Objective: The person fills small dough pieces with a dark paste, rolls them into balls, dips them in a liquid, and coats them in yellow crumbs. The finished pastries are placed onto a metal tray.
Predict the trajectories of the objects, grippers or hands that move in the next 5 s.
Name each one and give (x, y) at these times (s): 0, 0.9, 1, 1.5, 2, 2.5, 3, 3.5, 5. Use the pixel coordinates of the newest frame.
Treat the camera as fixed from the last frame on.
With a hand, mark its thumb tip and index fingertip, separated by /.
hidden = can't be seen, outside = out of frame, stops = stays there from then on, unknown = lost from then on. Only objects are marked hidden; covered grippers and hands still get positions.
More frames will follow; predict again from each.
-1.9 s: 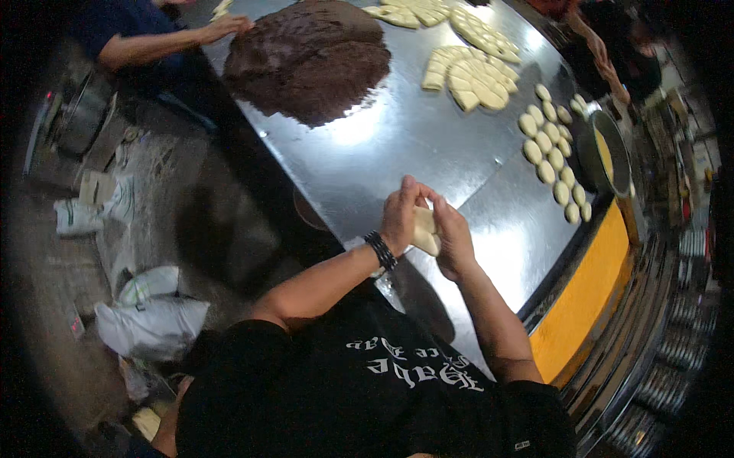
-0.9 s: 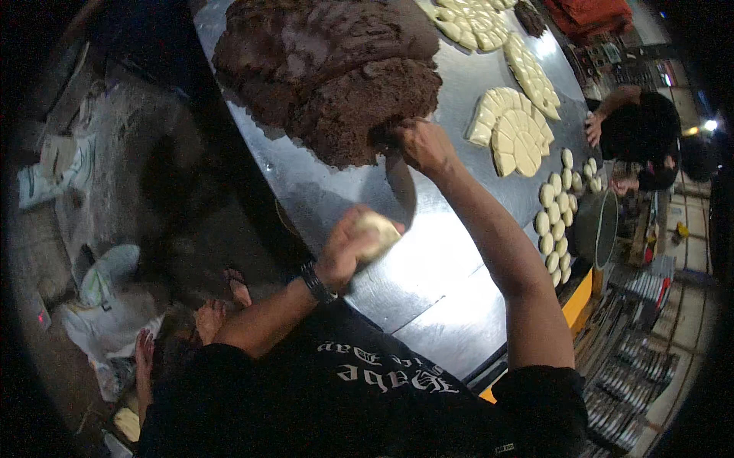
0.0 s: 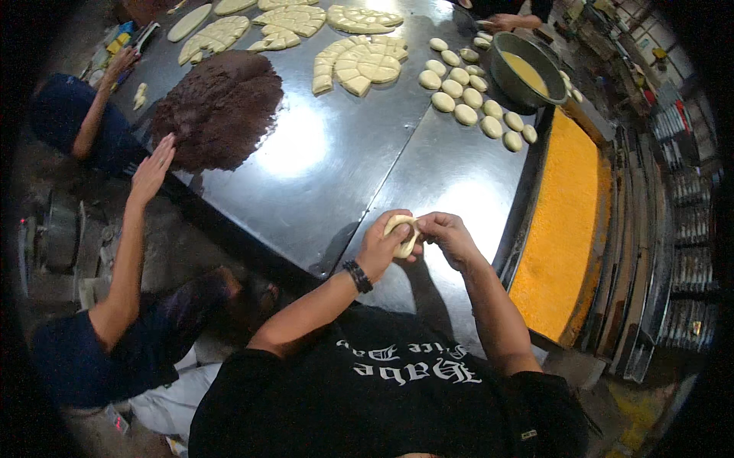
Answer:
filled dough piece: (400, 235) (414, 277) (410, 275) (412, 271) (423, 262) (434, 252) (445, 242) (492, 159) (541, 77)
pale dough ball: (443, 102) (443, 102) (443, 102) (443, 102) (443, 102) (443, 102) (443, 102) (443, 102) (506, 57)
pale dough ball: (513, 141) (513, 141) (513, 141) (513, 141) (513, 141) (513, 141) (513, 141) (513, 141) (550, 100)
left hand: (403, 223)/(407, 213) (406, 274)/(407, 267) (401, 273)/(404, 266) (413, 272)/(413, 263) (336, 253)/(339, 253) (343, 225)/(350, 228) (402, 168)/(399, 167) (417, 170)/(415, 167) (506, 63)/(497, 48)
right hand: (417, 225)/(413, 227) (418, 289)/(422, 276) (412, 286)/(416, 275) (420, 274)/(423, 267) (397, 226)/(409, 203) (384, 233)/(404, 209) (449, 242)/(444, 216) (504, 150)/(506, 154) (540, 83)/(550, 75)

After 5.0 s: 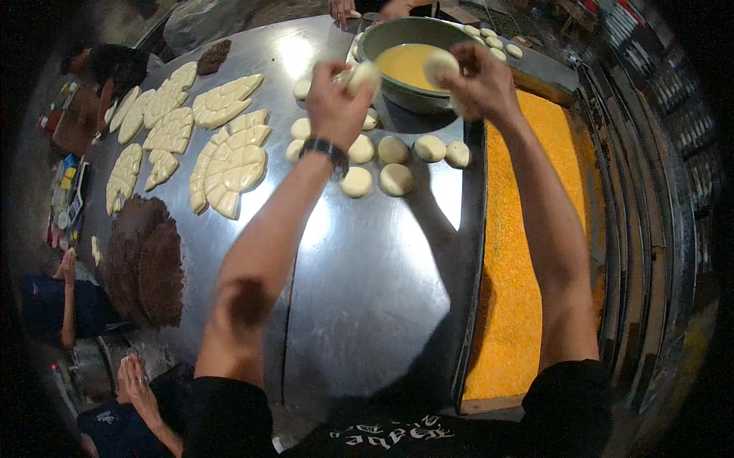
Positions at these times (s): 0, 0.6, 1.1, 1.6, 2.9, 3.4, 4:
pale dough ball: (357, 181) (357, 181) (356, 180) (408, 48) hidden hidden hidden
pale dough ball: (396, 179) (396, 179) (396, 179) (396, 179) (364, 86) hidden hidden
pale dough ball: (429, 148) (429, 148) (429, 150) (443, 46) hidden hidden hidden
pale dough ball: (458, 153) (458, 153) (461, 117) (464, 79) hidden hidden hidden
pale dough ball: (392, 150) (392, 150) (392, 150) (392, 150) (430, 55) hidden hidden
pale dough ball: (360, 149) (360, 149) (360, 149) (360, 149) (360, 149) (360, 149) (357, 99)
pale dough ball: (296, 151) (296, 151) (296, 151) (296, 151) (296, 151) (296, 151) (320, 104)
left hand: (372, 84)/(348, 69) (400, 85)/(399, 68) (362, 186)/(343, 185) (409, 65)/(397, 39) (365, 86)/(349, 71) (333, 68)/(327, 58) (323, 103)/(312, 94)
right hand: (440, 80)/(454, 57) (459, 80)/(461, 77) (427, 147)/(435, 135) (436, 60)/(454, 48) (418, 59)/(432, 44) (370, 108)/(387, 117) (360, 103)/(371, 86)

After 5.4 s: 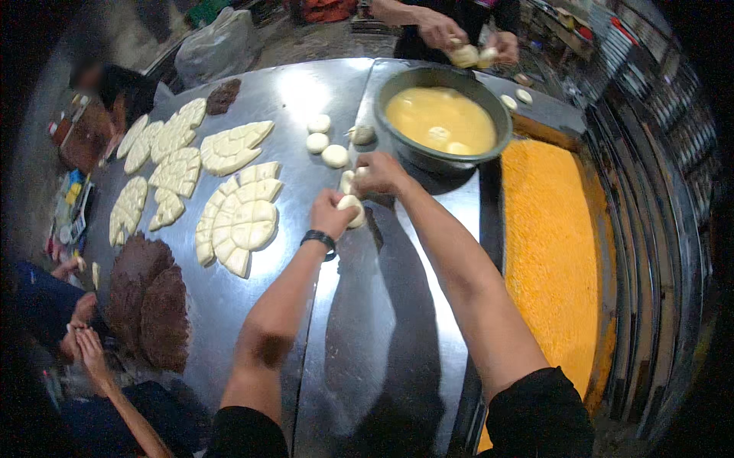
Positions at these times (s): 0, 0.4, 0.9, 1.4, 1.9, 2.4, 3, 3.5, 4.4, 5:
metal tray of yellow crumbs: (548, 263) (548, 263) (548, 263) (548, 263) (548, 263) (548, 263) (538, 340) (547, 317) (555, 314) (551, 324)
pale dough ball: (350, 211) (436, 117) hidden hidden hidden hidden hidden hidden hidden hidden
pale dough ball: (351, 181) (469, 118) hidden hidden hidden hidden hidden hidden hidden hidden
pale dough ball: (335, 156) (335, 156) (335, 156) (342, 158) (439, 124) hidden hidden hidden hidden hidden
pale dough ball: (317, 142) (317, 142) (318, 142) (321, 143) (422, 100) hidden hidden hidden hidden hidden
pale dough ball: (361, 134) (361, 134) (361, 134) (352, 141) (459, 105) hidden hidden hidden hidden hidden
left hand: (354, 209)/(341, 201) (436, 124)/(424, 103) (324, 134)/(312, 137) (335, 139)/(312, 147) (422, 100)/(400, 98) (440, 198)/(436, 176) (478, 385)/(471, 363) (467, 377)/(456, 361) (464, 383)/(455, 365) (471, 372)/(464, 354)
right hand: (355, 184)/(361, 168) (452, 123)/(456, 108) (360, 153)/(368, 144) (352, 151)/(357, 131) (454, 116)/(461, 93) (490, 222)/(491, 217) (532, 417)/(564, 388) (542, 303)/(557, 268) (520, 283)/(532, 250) (493, 408)/(508, 373)

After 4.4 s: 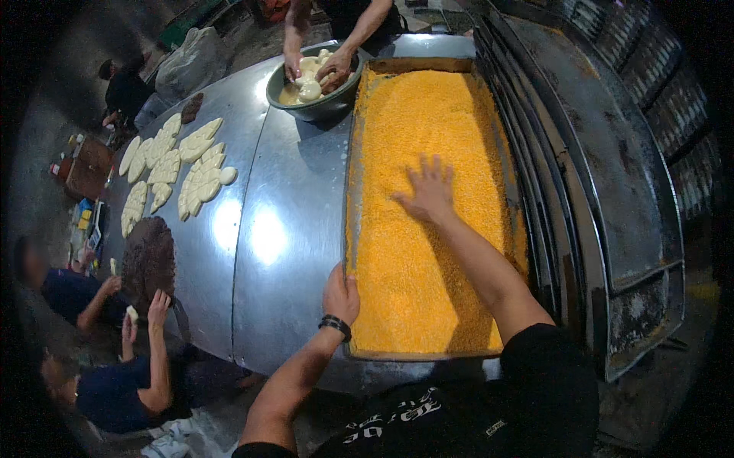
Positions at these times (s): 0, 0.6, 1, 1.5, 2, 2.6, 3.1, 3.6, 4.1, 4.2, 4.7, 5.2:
left hand: (351, 276)/(344, 262) (363, 271)/(354, 253) (408, 275)/(388, 246) (400, 270)/(382, 254) (408, 193)/(415, 186) (429, 194)/(407, 190) (427, 252)/(418, 232) (394, 168)/(383, 155) (405, 230)/(384, 215) (384, 253)/(362, 240) (395, 206)/(427, 201) (443, 290)/(421, 285)
right hand: (402, 188)/(415, 160) (395, 311)/(407, 275) (451, 284)/(485, 255) (470, 271)/(484, 260) (472, 193)/(445, 192) (469, 187)/(467, 184) (459, 244)/(479, 232) (481, 150)/(484, 143) (462, 217)/(457, 221) (483, 234)/(488, 227) (482, 201)/(450, 203) (443, 287)/(451, 287)

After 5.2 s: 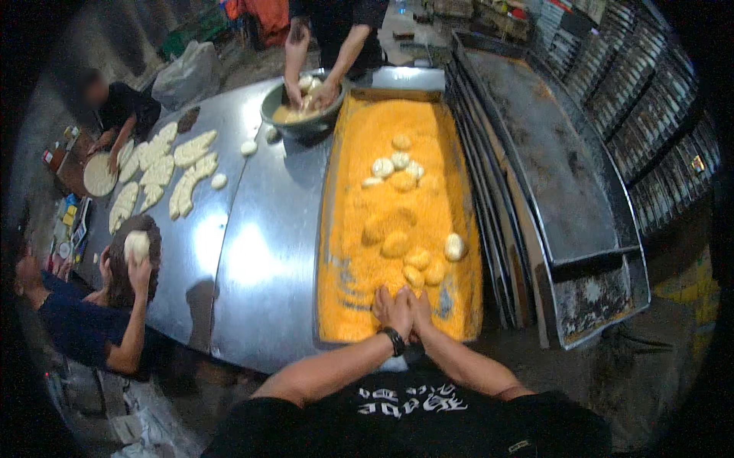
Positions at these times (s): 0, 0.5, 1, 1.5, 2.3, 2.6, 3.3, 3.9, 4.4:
left hand: (403, 289)/(384, 287) (367, 211)/(352, 202) (370, 222)/(351, 208) (394, 210)/(372, 187) (357, 200)/(360, 201) (381, 244)/(361, 239) (396, 283)/(385, 268) (359, 194)/(340, 189) (357, 177)/(370, 188)
right hand: (404, 287)/(413, 291) (430, 200)/(443, 196) (437, 209)/(451, 201) (422, 195)/(421, 193) (451, 190)/(452, 195) (421, 237)/(419, 240) (414, 281)/(421, 278) (426, 171)/(442, 162) (431, 166)/(418, 184)

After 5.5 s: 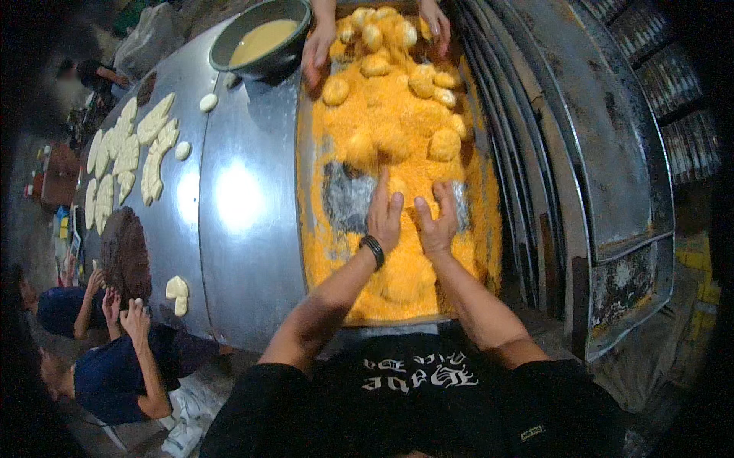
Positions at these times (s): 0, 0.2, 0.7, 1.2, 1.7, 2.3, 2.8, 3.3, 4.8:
left hand: (397, 192)/(385, 171) (369, 147)/(392, 138) (390, 253)/(367, 235) (354, 117)/(342, 109) (361, 100)/(368, 97) (368, 180)/(364, 165) (367, 241)/(350, 219) (345, 187)/(321, 165) (350, 159)/(377, 155)
right hand: (422, 197)/(441, 183) (432, 147)/(414, 143) (443, 248)/(449, 244) (434, 91)/(424, 97) (426, 92)/(425, 90) (424, 171)/(434, 156) (457, 222)/(459, 212) (446, 169)/(453, 153) (435, 152)/(407, 147)

